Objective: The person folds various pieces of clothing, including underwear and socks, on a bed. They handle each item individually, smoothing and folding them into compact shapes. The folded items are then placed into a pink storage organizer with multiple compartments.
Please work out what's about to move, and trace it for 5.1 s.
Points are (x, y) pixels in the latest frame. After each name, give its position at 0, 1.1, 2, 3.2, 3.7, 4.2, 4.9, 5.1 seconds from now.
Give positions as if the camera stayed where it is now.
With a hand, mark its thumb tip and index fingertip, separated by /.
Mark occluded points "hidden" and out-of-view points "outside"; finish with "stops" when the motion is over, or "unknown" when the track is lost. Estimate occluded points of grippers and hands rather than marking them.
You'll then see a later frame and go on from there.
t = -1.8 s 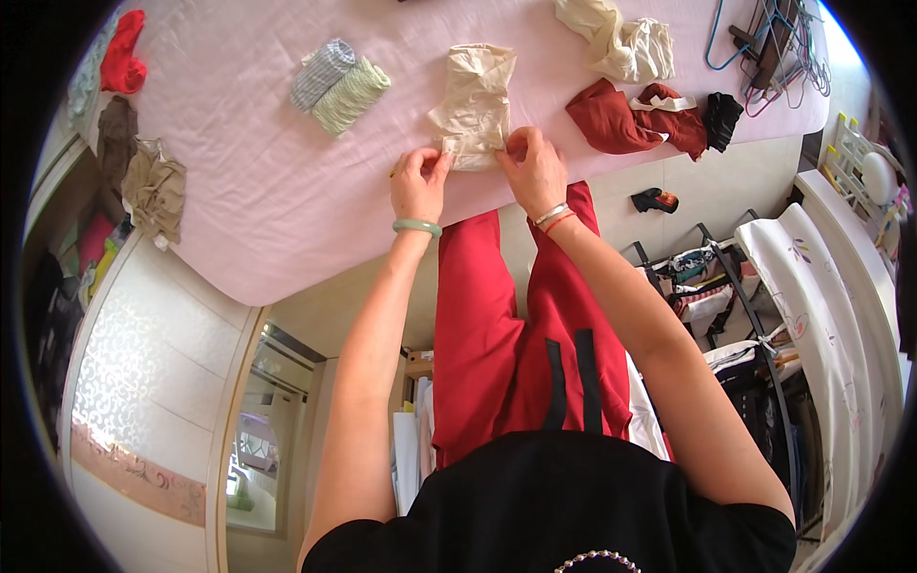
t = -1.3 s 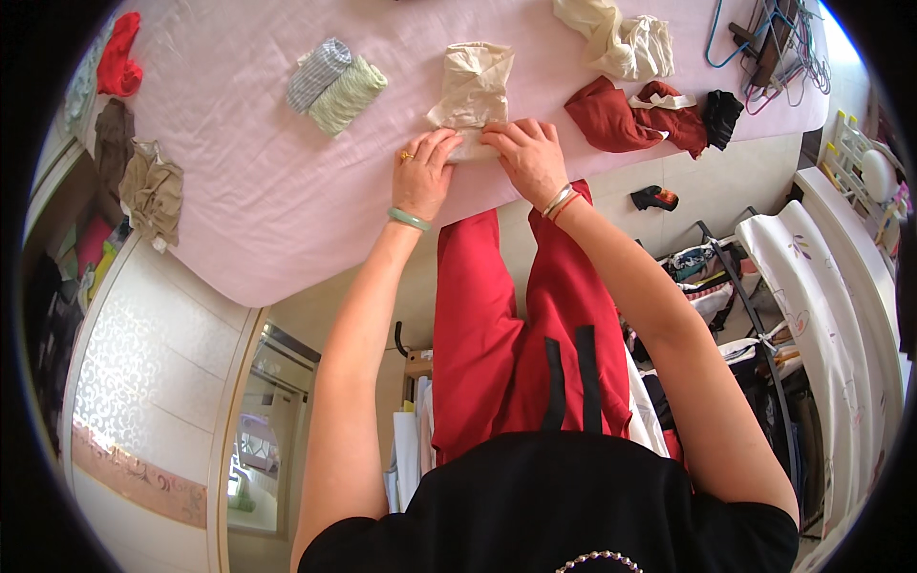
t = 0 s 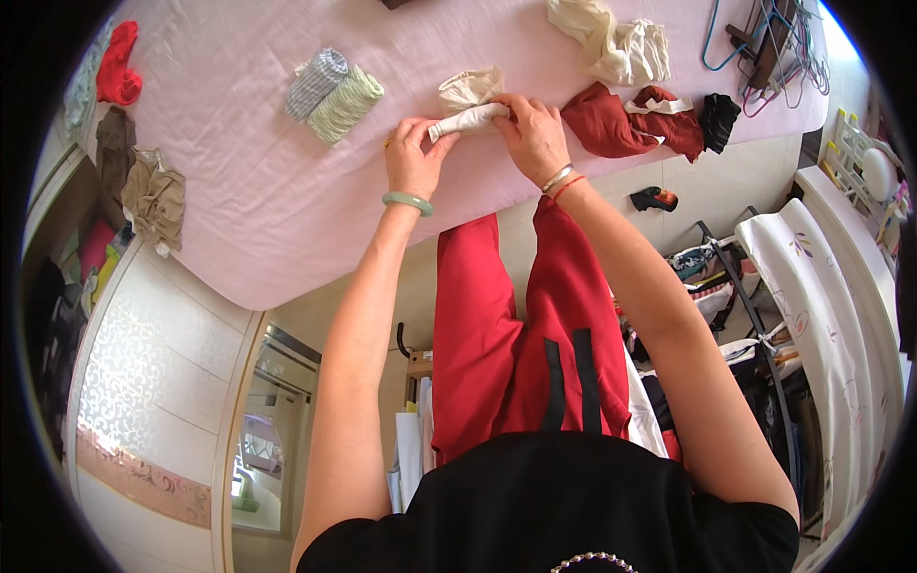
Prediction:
cream underwear: (470, 109) (470, 115) (481, 137) (475, 130) (333, 109) (334, 99) (344, 101) (344, 101)
left hand: (457, 133)/(441, 126) (444, 150)/(451, 133) (455, 135)/(486, 110) (466, 136)/(445, 125) (328, 111)/(316, 114) (343, 106)/(309, 86) (393, 116)/(372, 88) (563, 122)/(565, 113)
right hand: (498, 119)/(496, 104) (496, 139)/(491, 118) (502, 153)/(489, 137) (495, 130)/(504, 110) (347, 85)/(358, 72) (342, 111)/(332, 75) (522, 79)/(526, 47) (663, 126)/(667, 113)

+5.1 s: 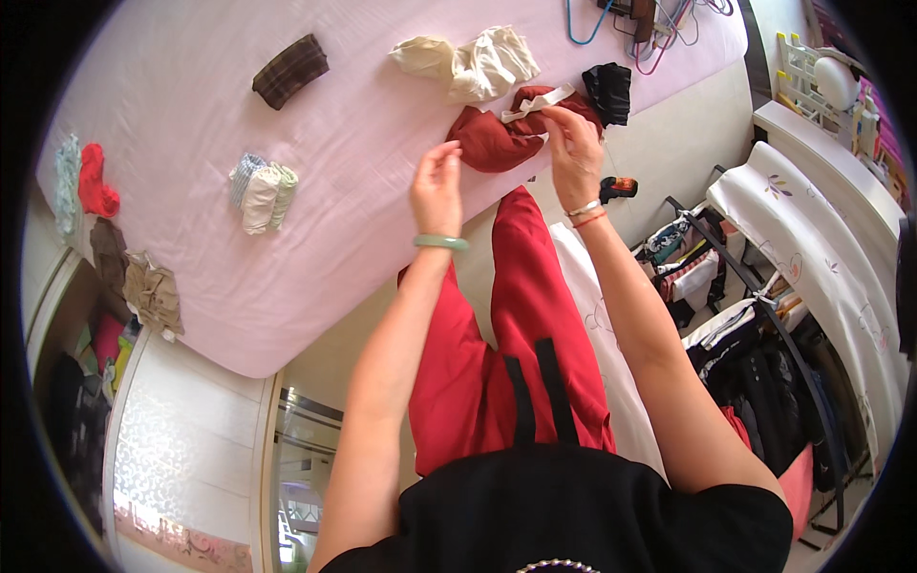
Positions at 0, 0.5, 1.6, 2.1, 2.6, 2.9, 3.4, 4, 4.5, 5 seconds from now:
dark red underwear with white lace trim: (490, 140) (490, 140) (477, 148) (418, 184) (418, 187) (447, 173) (415, 167) (410, 175) (406, 179) (405, 186)
dark red underwear with cream trim: (552, 110) (542, 108) (535, 97) (519, 102) stops
left hand: (449, 154)/(452, 144) (465, 73)/(418, 61) (459, 150)/(445, 142) (423, 183)/(419, 164) (373, 151)/(405, 136) (428, 175)/(425, 158) (305, 188)/(338, 157) (293, 213)/(324, 182) (299, 220)/(331, 192) (357, 188)/(397, 167)
right hand: (547, 122)/(545, 108) (550, 114)/(558, 94) (556, 101)/(558, 102) (504, 140)/(501, 128) (426, 221)/(430, 178) (449, 180)/(447, 172) (524, 147)/(512, 143) (522, 149)/(512, 142) (525, 155)/(517, 148) (411, 265)/(400, 256)

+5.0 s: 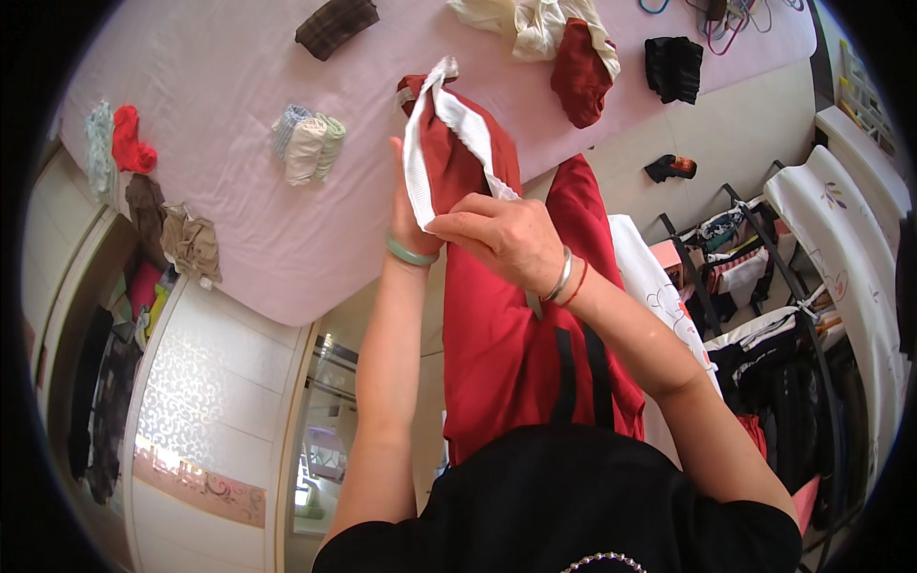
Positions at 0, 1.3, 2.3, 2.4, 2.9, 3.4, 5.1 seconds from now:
dark red underwear with white lace trim: (457, 146) (546, 155) (546, 155) (546, 155) (546, 155) (546, 155) (358, 167)
dark red underwear with cream trim: (583, 72) (550, 79) (492, 88) (491, 89) (486, 103) (498, 86) outside
left hand: (405, 145)/(449, 125) (486, 86)/(516, 77) (412, 114)/(468, 106) (410, 118)/(470, 108) (395, 139)/(433, 121) (414, 135)/(450, 116) (295, 180)/(308, 144)
right hand: (459, 230)/(448, 219) (553, 144)/(553, 133) (612, 55)/(587, 42) (582, 82)/(566, 76) (565, 84)/(550, 78) (583, 71)/(565, 65) (324, 169)/(319, 172)

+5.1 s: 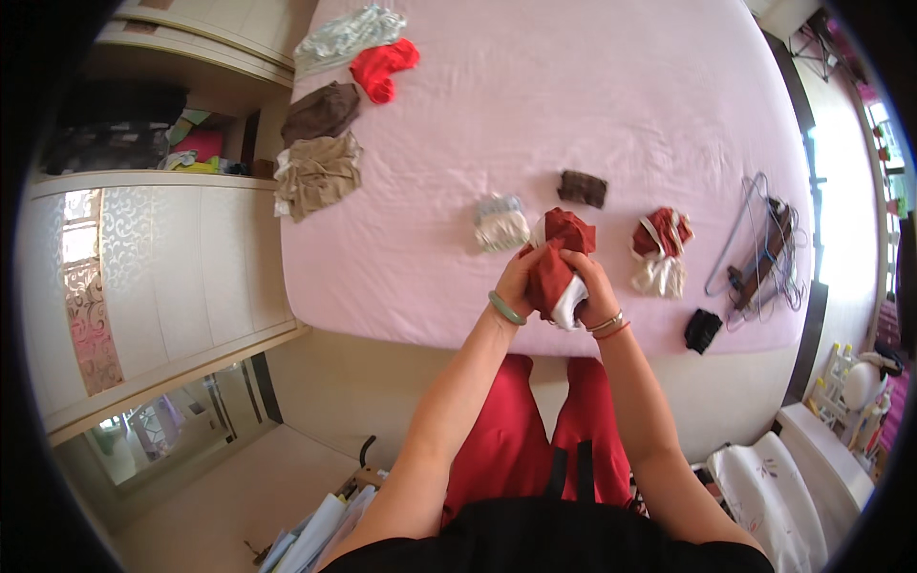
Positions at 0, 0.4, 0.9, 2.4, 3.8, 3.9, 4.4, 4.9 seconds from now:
dark red underwear with white lace trim: (559, 266) (443, 193) (405, 155) (337, 64) stops
bright red underwear: (381, 67) (381, 67) (381, 67) (381, 67) (415, 224) (414, 224) (456, 275) (570, 271)
left hand: (538, 238)/(553, 231) (416, 174)/(433, 171) (367, 144)/(396, 140) (311, 79)/(339, 75) (394, 205)/(396, 211) (392, 204)/(395, 211) (459, 230)/(474, 251) (528, 266)/(530, 276)
right hand: (569, 251)/(557, 249) (445, 187)/(451, 172) (402, 136)/(398, 132) (376, 64)/(385, 68) (410, 216)/(423, 200) (400, 204)/(408, 187) (469, 223)/(475, 243) (631, 277)/(633, 272)

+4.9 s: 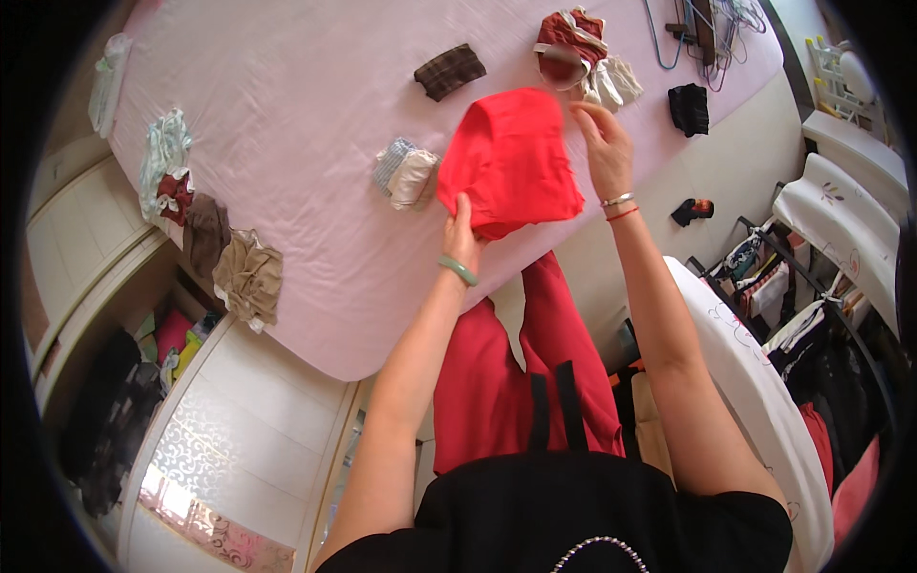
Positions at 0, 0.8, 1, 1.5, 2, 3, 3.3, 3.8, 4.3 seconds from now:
bright red underwear: (510, 160) (515, 171) (520, 170) (539, 152) (535, 160) (545, 167) (545, 172) (518, 175) (515, 181)
left hand: (467, 193)/(480, 194) (492, 108)/(491, 96) (460, 109)/(458, 102) (475, 88)/(483, 71) (534, 131)/(540, 114) (500, 147)/(501, 140) (484, 154)/(485, 151) (474, 154)/(496, 139) (485, 146)/(500, 135)
right hand: (576, 120)/(574, 112) (561, 202)/(566, 182) (590, 182)/(594, 170) (619, 155)/(627, 143) (518, 205)/(514, 215) (592, 194)/(593, 181) (605, 207)/(604, 204) (566, 177)/(573, 141) (535, 159)/(539, 135)

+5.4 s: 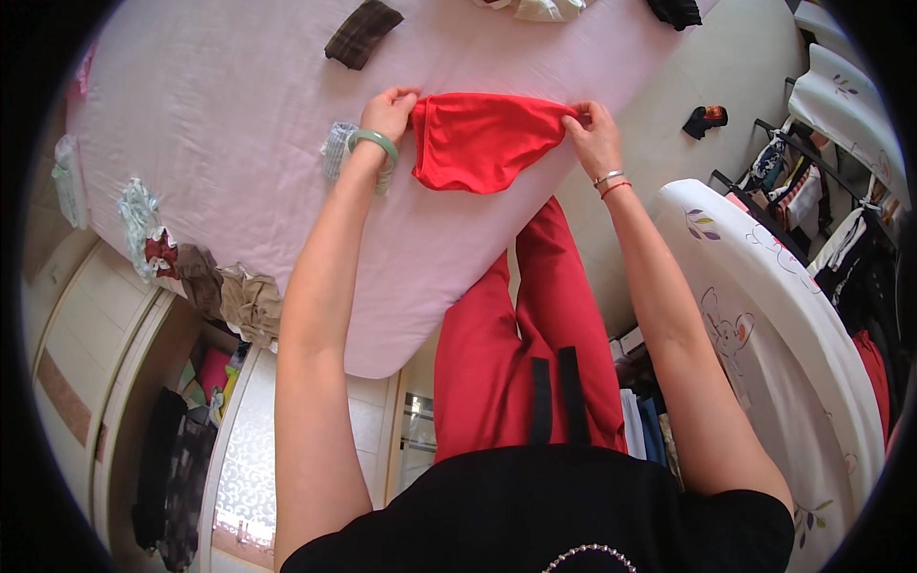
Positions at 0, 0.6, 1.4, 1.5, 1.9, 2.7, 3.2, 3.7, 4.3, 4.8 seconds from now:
bright red underwear: (484, 139) (491, 128) (498, 119) (515, 87) (516, 96) (511, 83) (505, 86) (487, 85) (490, 93) (488, 81)
left hand: (420, 90)/(424, 86) (424, 92)/(422, 83) (438, 84)/(445, 66) (428, 71)/(441, 54) (446, 131)/(466, 112) (474, 75)/(440, 69) (485, 88)/(488, 69) (482, 142)/(486, 124) (486, 116)/(463, 121) (451, 87)/(436, 71)
right hand: (564, 114)/(572, 109) (562, 124)/(567, 115) (572, 105)/(573, 95) (593, 93)/(592, 81) (601, 128)/(592, 117) (526, 99)/(522, 55) (518, 82)/(493, 43) (531, 130)/(518, 118) (526, 131)/(511, 108) (509, 74)/(516, 64)

